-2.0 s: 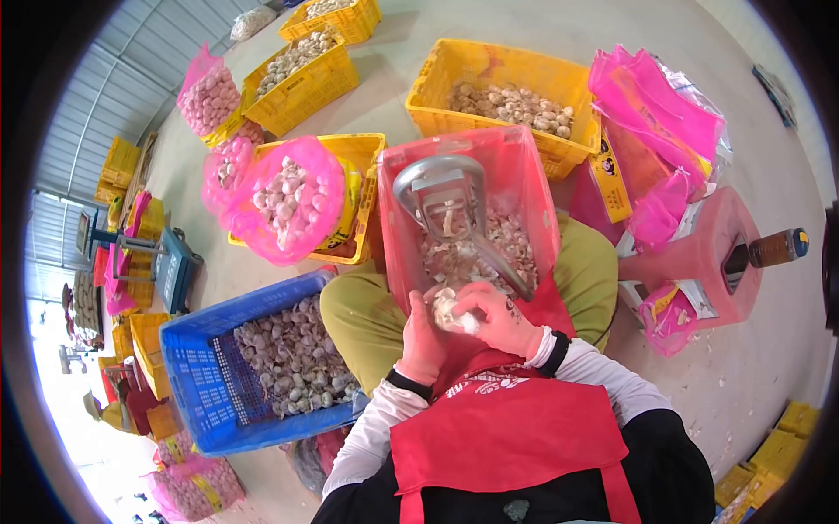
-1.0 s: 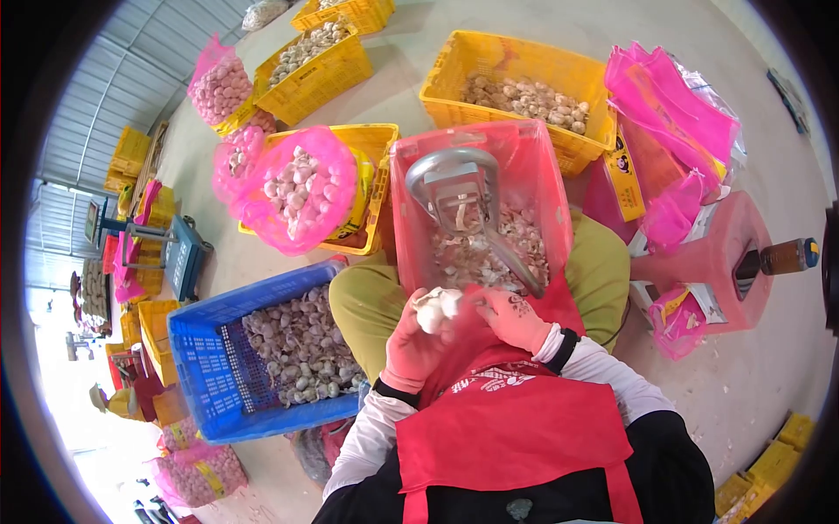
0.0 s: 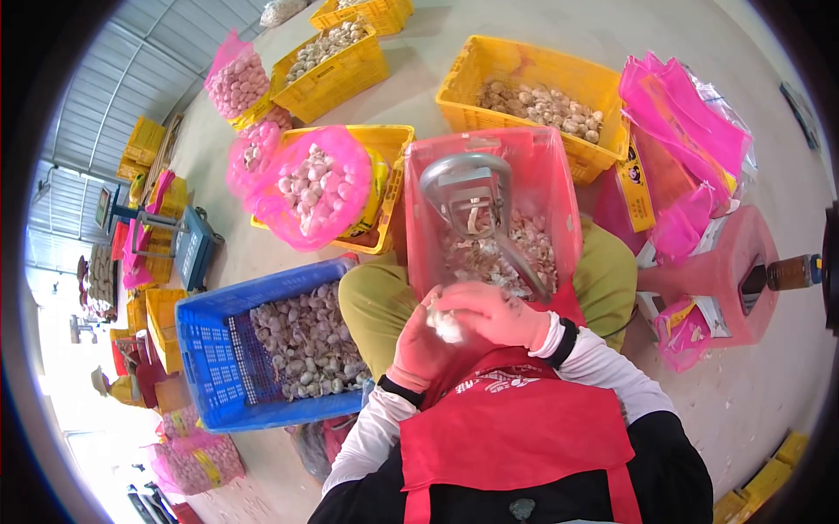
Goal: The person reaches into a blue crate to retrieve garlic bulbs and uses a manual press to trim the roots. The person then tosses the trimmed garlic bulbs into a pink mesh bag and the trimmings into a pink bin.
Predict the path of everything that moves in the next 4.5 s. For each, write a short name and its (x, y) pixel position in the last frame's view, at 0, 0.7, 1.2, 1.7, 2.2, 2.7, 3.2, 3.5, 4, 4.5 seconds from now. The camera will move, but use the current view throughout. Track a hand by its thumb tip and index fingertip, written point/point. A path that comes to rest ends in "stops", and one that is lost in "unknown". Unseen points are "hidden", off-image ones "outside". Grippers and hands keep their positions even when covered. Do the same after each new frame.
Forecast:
white garlic bulb: (447, 325) (425, 326) (443, 304) (496, 329) (520, 97) hidden hidden hidden hidden hidden
white garlic bulb: hidden hidden hidden hidden hidden hidden (299, 321) (408, 315) (457, 325) (457, 302)
white garlic bulb: hidden hidden hidden hidden hidden hidden (318, 328) (411, 346) (462, 360) (461, 331)
left hand: (418, 306)/(440, 287) (401, 328)/(424, 289) (425, 318)/(437, 284) (384, 324)/(401, 305) (314, 346)/(309, 342) (349, 330)/(341, 329) (286, 327)/(306, 312) (380, 320)/(410, 310) (468, 334)/(471, 308) (458, 299)/(468, 297)
right hand: (458, 318)/(437, 307) (476, 302)/(473, 294) (481, 311)/(469, 289) (506, 336)/(503, 318) (608, 194)/(602, 176) (577, 295)/(576, 287) (537, 308)/(531, 294) (426, 320)/(418, 287) (454, 303)/(445, 282) (524, 271)/(535, 229)

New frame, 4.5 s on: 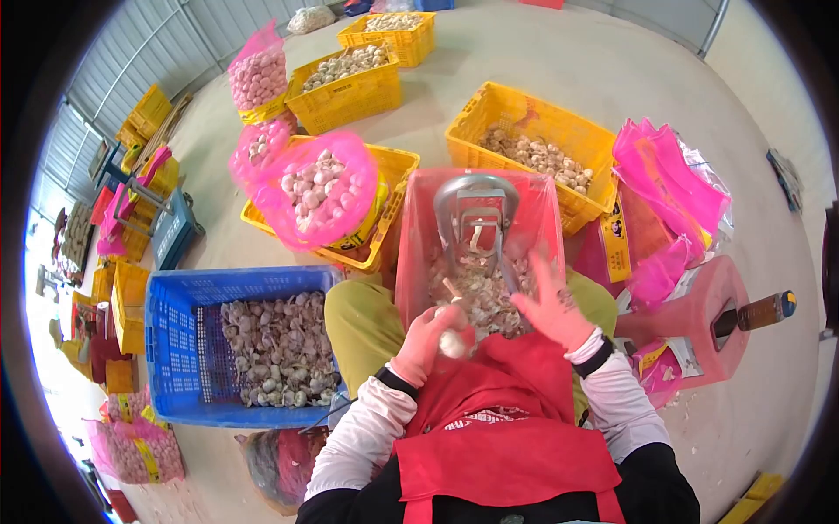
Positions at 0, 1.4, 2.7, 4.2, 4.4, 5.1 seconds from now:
white garlic bulb: (452, 314) (482, 296) (477, 270) (480, 311) (482, 316) (462, 309)
white garlic bulb: (454, 343) (462, 347) (461, 310) (462, 350) (470, 360) (448, 356)
left hand: (456, 311)/(462, 312) (478, 316)/(482, 290) (478, 280)/(486, 263) (476, 318)/(482, 308) (491, 330)/(483, 304) (461, 314)/(469, 303)
right hand: (520, 290)/(536, 251) (487, 316)/(483, 281) (514, 309)/(518, 287) (496, 310)/(484, 301) (502, 302)/(491, 298) (495, 317)/(492, 300)

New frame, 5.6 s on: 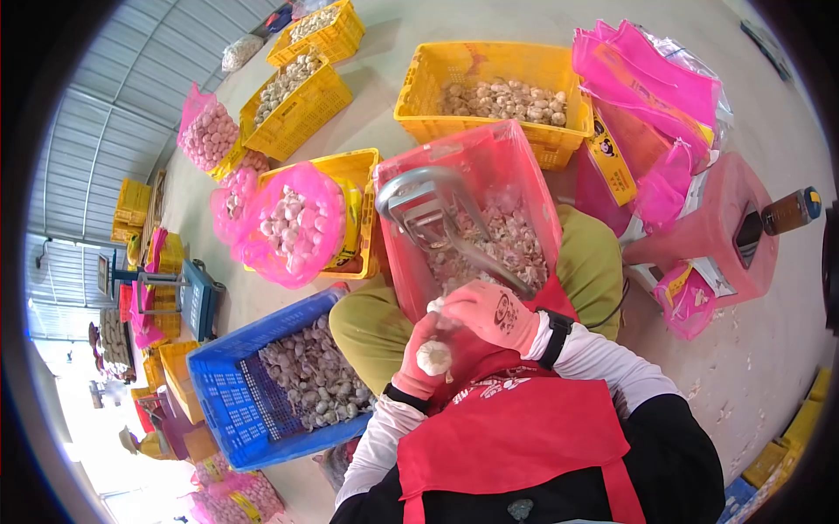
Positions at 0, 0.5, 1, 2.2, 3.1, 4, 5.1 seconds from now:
white garlic bulb: (442, 312) (430, 323) (420, 332) hidden hidden hidden hidden
white garlic bulb: (434, 358) (420, 360) (400, 375) (402, 305) (439, 271) (440, 267) (482, 290)
metal press lever handle: (494, 267) (494, 267) (494, 267) (494, 267) (481, 270) (480, 268) (477, 262)
left hand: (424, 314)/(444, 306) (413, 321)/(433, 315) (394, 334)/(421, 330) (369, 285)/(376, 268) (445, 283)/(441, 251) (453, 271)/(440, 252) (431, 304)/(428, 280)
right hand: (457, 320)/(450, 312) (443, 322)/(434, 307) (442, 309)/(433, 295) (411, 324)/(393, 291) (481, 296)/(483, 265) (482, 293)/(488, 264) (471, 314)/(482, 277)

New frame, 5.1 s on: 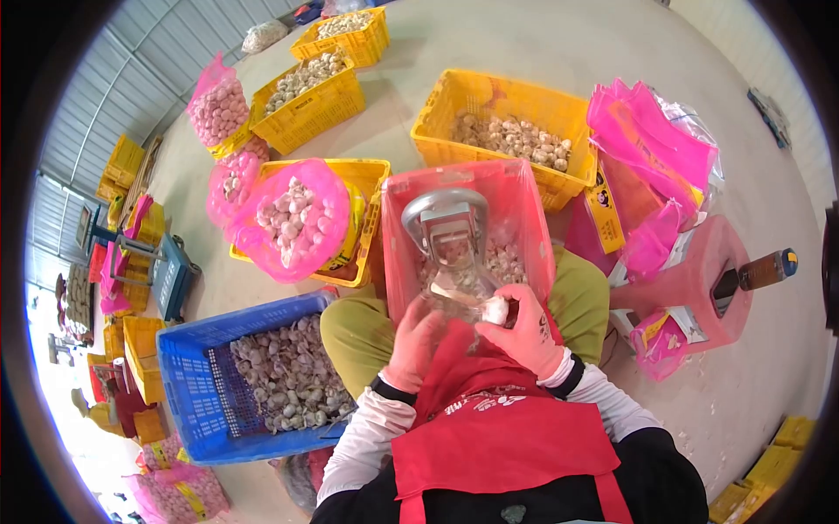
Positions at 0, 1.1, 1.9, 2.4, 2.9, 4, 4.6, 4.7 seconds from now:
white garlic bulb: (494, 310) (455, 288) (452, 331) (433, 327) (380, 295) hidden hidden hidden
left hand: (441, 319)/(437, 296) (460, 294)/(463, 278) (442, 337)/(453, 313) (411, 318)/(440, 318) (356, 294)/(377, 285) (287, 388)/(288, 379) (316, 356)/(299, 346) (314, 355)/(301, 349)
right hand: (480, 332)/(497, 298) (488, 309)/(491, 282) (467, 326)/(463, 315) (444, 330)/(439, 317) (428, 315)/(423, 291) (448, 342)/(445, 339) stops

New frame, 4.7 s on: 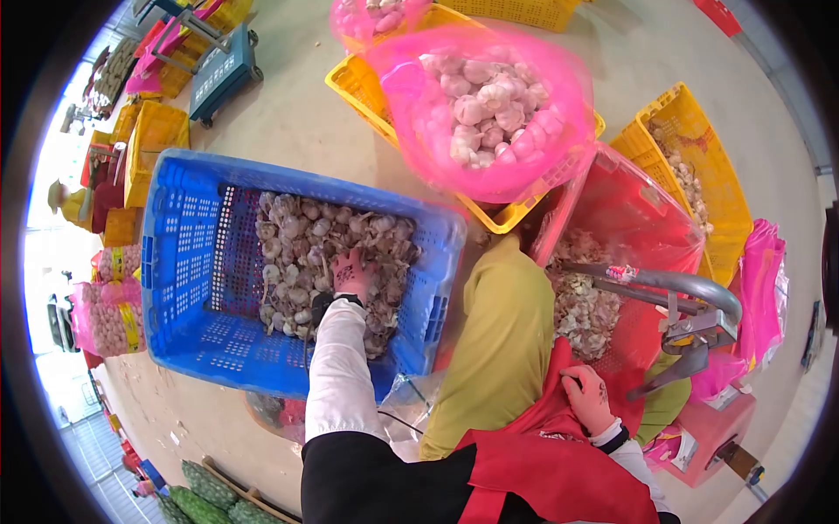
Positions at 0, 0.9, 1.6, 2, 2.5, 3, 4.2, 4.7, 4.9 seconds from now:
white garlic bulb: hidden (604, 412) (636, 427) (647, 427) (618, 392) (649, 367) (642, 373) (655, 363) (658, 363)
white garlic bulb: hidden (555, 402) (593, 395) (583, 414) (596, 422) (626, 399) (620, 405) (634, 398) (637, 399)
metal press lever handle: (667, 376) (667, 376) (667, 376) (667, 376) (662, 379) (667, 393) (671, 385) (680, 395) (682, 398)
left hand: (373, 266)/(359, 248) (577, 382)/(578, 380) (589, 381)/(612, 362) (603, 378)/(614, 378) (623, 407)/(621, 385) (653, 380)/(652, 358) (639, 396)/(644, 353) (655, 383)/(657, 351) (656, 382)/(658, 355)
right hand: (567, 381)/(566, 373) (596, 424)/(616, 390) (625, 440)/(646, 416) (633, 446)/(654, 416) (642, 400)/(668, 374) (653, 415)/(661, 391) (655, 401)/(684, 375) (669, 419)/(681, 388) (670, 422)/(681, 391)

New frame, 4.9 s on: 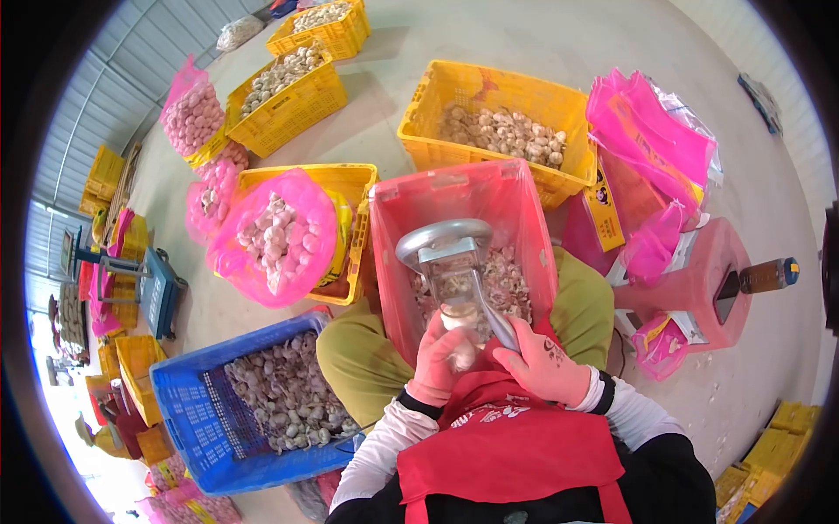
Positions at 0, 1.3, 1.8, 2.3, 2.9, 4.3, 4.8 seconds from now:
white garlic bulb: (458, 316) (467, 363) (483, 364) (484, 376) (468, 371) (271, 296) hidden
white garlic bulb: (461, 355) (464, 398) (478, 399) (477, 414) (459, 402) (299, 301) (442, 365)
left hand: (461, 332)/(463, 308) (467, 380)/(474, 359) (471, 361)/(487, 365) (484, 385)/(496, 369) (448, 366)/(473, 360) (255, 287)/(287, 269) (395, 354)/(433, 326)
right hand: (501, 354)/(506, 319) (478, 380)/(469, 362) (490, 369)/(479, 349) (496, 360)/(479, 354) (480, 366)/(471, 355) (484, 367)/(475, 354) (452, 386)/(442, 358)

